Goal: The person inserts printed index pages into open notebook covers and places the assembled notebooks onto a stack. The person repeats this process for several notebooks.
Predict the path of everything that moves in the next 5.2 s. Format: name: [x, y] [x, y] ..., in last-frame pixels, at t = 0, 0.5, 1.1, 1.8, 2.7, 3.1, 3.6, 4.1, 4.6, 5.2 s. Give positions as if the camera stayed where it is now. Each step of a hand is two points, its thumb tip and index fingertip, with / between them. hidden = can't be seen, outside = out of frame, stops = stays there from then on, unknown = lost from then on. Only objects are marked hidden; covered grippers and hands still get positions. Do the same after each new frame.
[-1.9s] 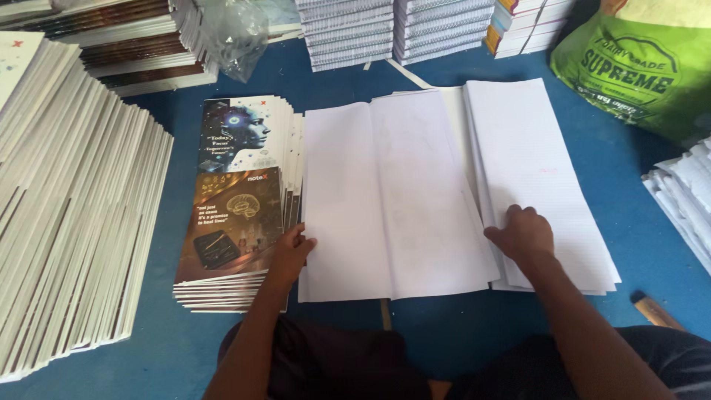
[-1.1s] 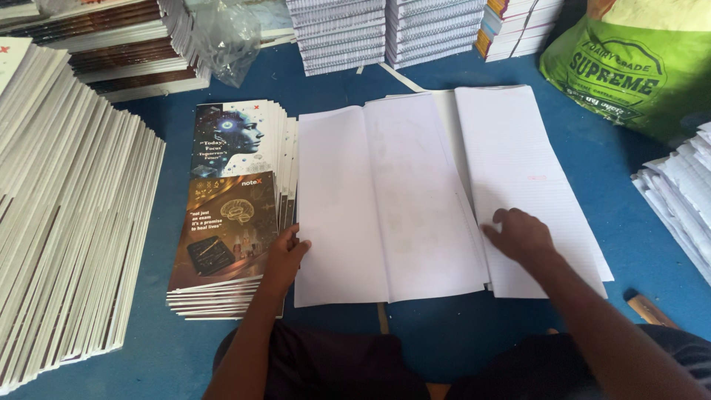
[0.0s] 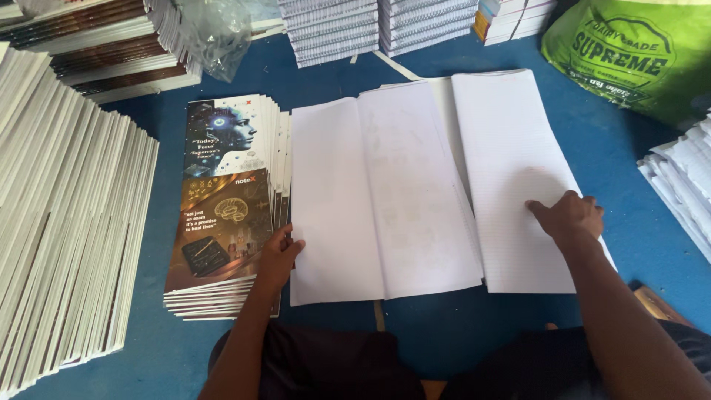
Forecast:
folded bundle of ruled pages: [517, 181] [508, 183] [509, 179] [465, 171] [434, 179] [428, 173] hidden hidden hidden hidden
printed index sheet: [373, 196] [372, 194] [372, 195] [380, 188] [428, 179] [423, 176] [418, 168] [414, 163] stops
left hand: [303, 242]/[298, 226] [304, 241]/[298, 226] [308, 235]/[297, 220] [389, 196]/[382, 166] [459, 192]/[458, 183] [373, 158]/[361, 151] [368, 144]/[359, 124] [358, 141]/[351, 122] [355, 140]/[347, 121] [351, 135]/[347, 120]
right hand: [526, 206]/[566, 209] [514, 208]/[554, 218] [531, 193]/[547, 202] [486, 179]/[491, 168] [455, 188]/[452, 179] [449, 185]/[446, 173] [445, 179]/[437, 178] [440, 184]/[433, 180] stops

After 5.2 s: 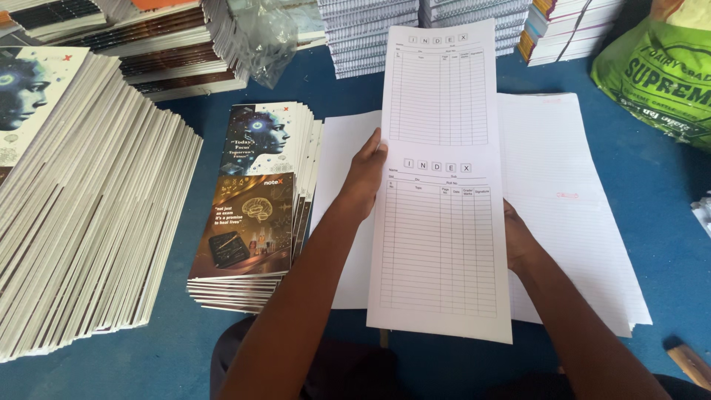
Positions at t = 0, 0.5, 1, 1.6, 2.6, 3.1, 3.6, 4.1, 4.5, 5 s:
printed index sheet: [442, 176] [439, 176] [433, 180] [435, 178] [444, 201] [449, 219] [447, 222] [440, 216] [443, 220] [444, 207]
left hand: [384, 148]/[381, 133] [386, 154]/[395, 152] [396, 161]/[401, 157] [398, 163]/[404, 159] [404, 190]/[406, 191] [414, 243]/[402, 236] [412, 244]/[399, 235] [406, 236]/[396, 225] [405, 240]/[396, 226] [408, 228]/[409, 217]
right hand: [469, 202]/[463, 197] [465, 208]/[459, 201] [460, 206]/[460, 205] [511, 183]/[467, 198] [467, 209]/[468, 206] [468, 218]/[474, 219] [467, 226]/[480, 220] [462, 219]/[466, 230] [463, 231]/[472, 235] [466, 210]/[474, 193]

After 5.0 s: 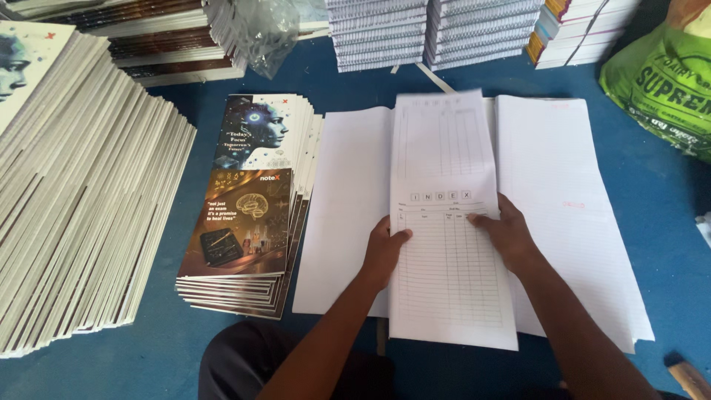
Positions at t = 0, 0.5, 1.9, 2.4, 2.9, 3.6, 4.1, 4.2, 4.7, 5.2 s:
printed index sheet: [447, 211] [432, 219] [446, 215] [445, 217] [443, 218] [476, 199] [493, 201] [491, 199] [484, 195] [453, 204]
printed noteX notebook cover: [250, 174] [250, 174] [250, 174] [250, 174] [245, 176] [336, 177] [374, 195] [373, 196] [371, 193] [385, 195]
left hand: [409, 231]/[410, 220] [393, 240]/[388, 229] [364, 238]/[362, 235] [293, 239]/[250, 217] [284, 234]/[276, 234] [350, 222]/[348, 228] [403, 239]/[400, 256] [403, 240]/[398, 254] [405, 247]/[404, 258] [422, 263]/[417, 262]
right hand: [470, 215]/[477, 198] [451, 237]/[457, 243] [468, 229]/[474, 217] [468, 233]/[475, 220] [467, 235]/[474, 221] [503, 222]/[509, 206] [520, 222]/[526, 208] [517, 222]/[523, 207] [509, 219]/[515, 204] [460, 219]/[463, 208]

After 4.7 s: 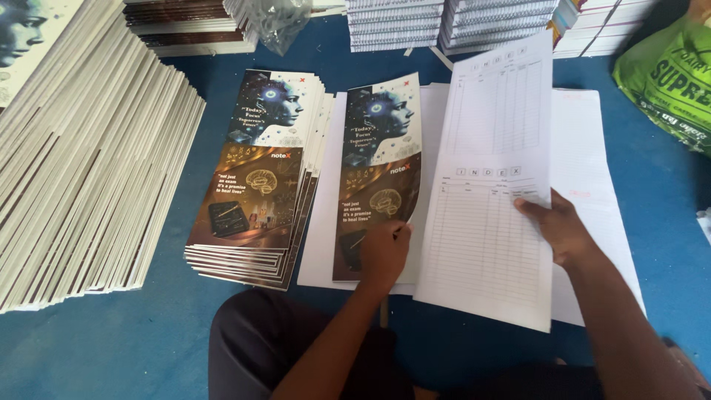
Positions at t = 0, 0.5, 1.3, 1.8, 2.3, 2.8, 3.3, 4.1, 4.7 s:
printed index sheet: [492, 180] [461, 188] [477, 184] [477, 176] [477, 184] [479, 184] hidden hidden hidden
printed noteX notebook cover: [380, 172] [394, 175] [422, 180] [418, 174] [419, 175] [421, 172] [427, 170] [434, 168] [431, 179]
left hand: [411, 227]/[409, 238] [427, 243]/[422, 243] [407, 199]/[401, 190] [371, 185]/[363, 165] [368, 184]/[361, 162] [370, 182]/[363, 160] [374, 180]/[368, 159] [385, 185]/[375, 164] [393, 195]/[378, 164]
right hand: [516, 204]/[522, 190] [466, 203]/[470, 193] [463, 211]/[462, 197] [461, 206]/[459, 193] [462, 209]/[458, 198] [460, 212]/[457, 198] [465, 214]/[461, 195] [465, 218]/[461, 212] [458, 223]/[455, 214]

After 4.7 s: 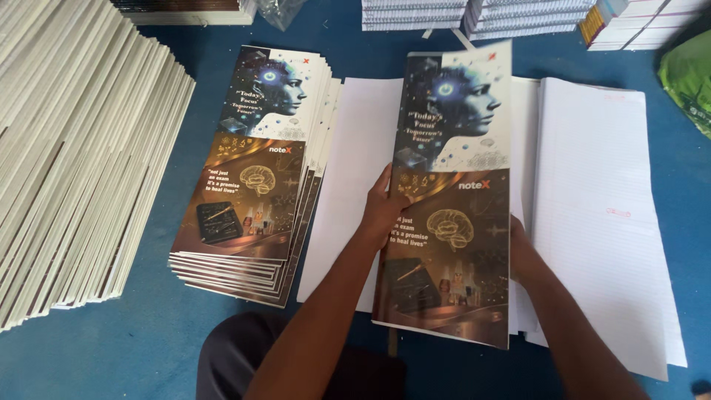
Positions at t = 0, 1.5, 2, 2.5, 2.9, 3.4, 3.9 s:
printed noteX notebook cover: [450, 183] [328, 174] [57, 152] outside outside outside outside
left hand: [408, 199]/[391, 163] [289, 154]/[289, 113] [13, 114]/[15, 62] outside outside outside outside
right hand: [478, 231]/[473, 221] [391, 188]/[390, 178] [154, 152]/[176, 136] outside outside outside outside/[19, 131]

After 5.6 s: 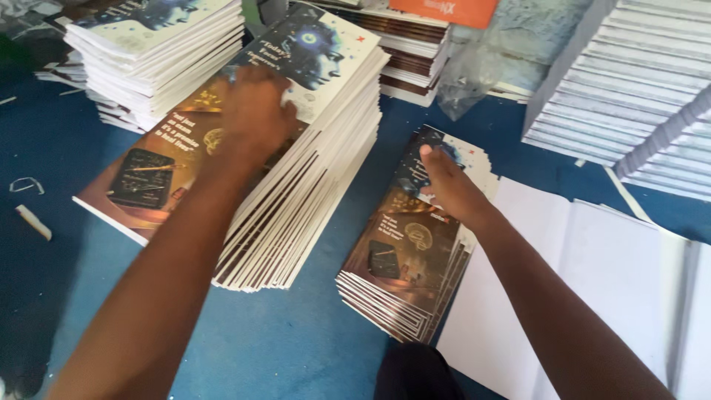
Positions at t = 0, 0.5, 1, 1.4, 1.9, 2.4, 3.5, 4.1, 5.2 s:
printed index sheet: [555, 289] [555, 289] [564, 300] [560, 307] [559, 304] [566, 305] [569, 304] [577, 308] [571, 298]
left hand: [288, 109]/[286, 88] [436, 199]/[440, 184] [476, 305]/[460, 293] [472, 323]/[452, 291] [473, 318]/[460, 293] [483, 298]/[484, 286] [488, 302]/[483, 303] [504, 304]/[491, 301] [498, 310]/[486, 303]
right hand: [426, 151]/[431, 151] [511, 222]/[524, 215] [533, 321]/[561, 305] [555, 374]/[584, 347] [557, 378]/[583, 354] [557, 375]/[590, 349] [554, 371]/[566, 346] [527, 354]/[523, 354] [578, 359]/[573, 357]

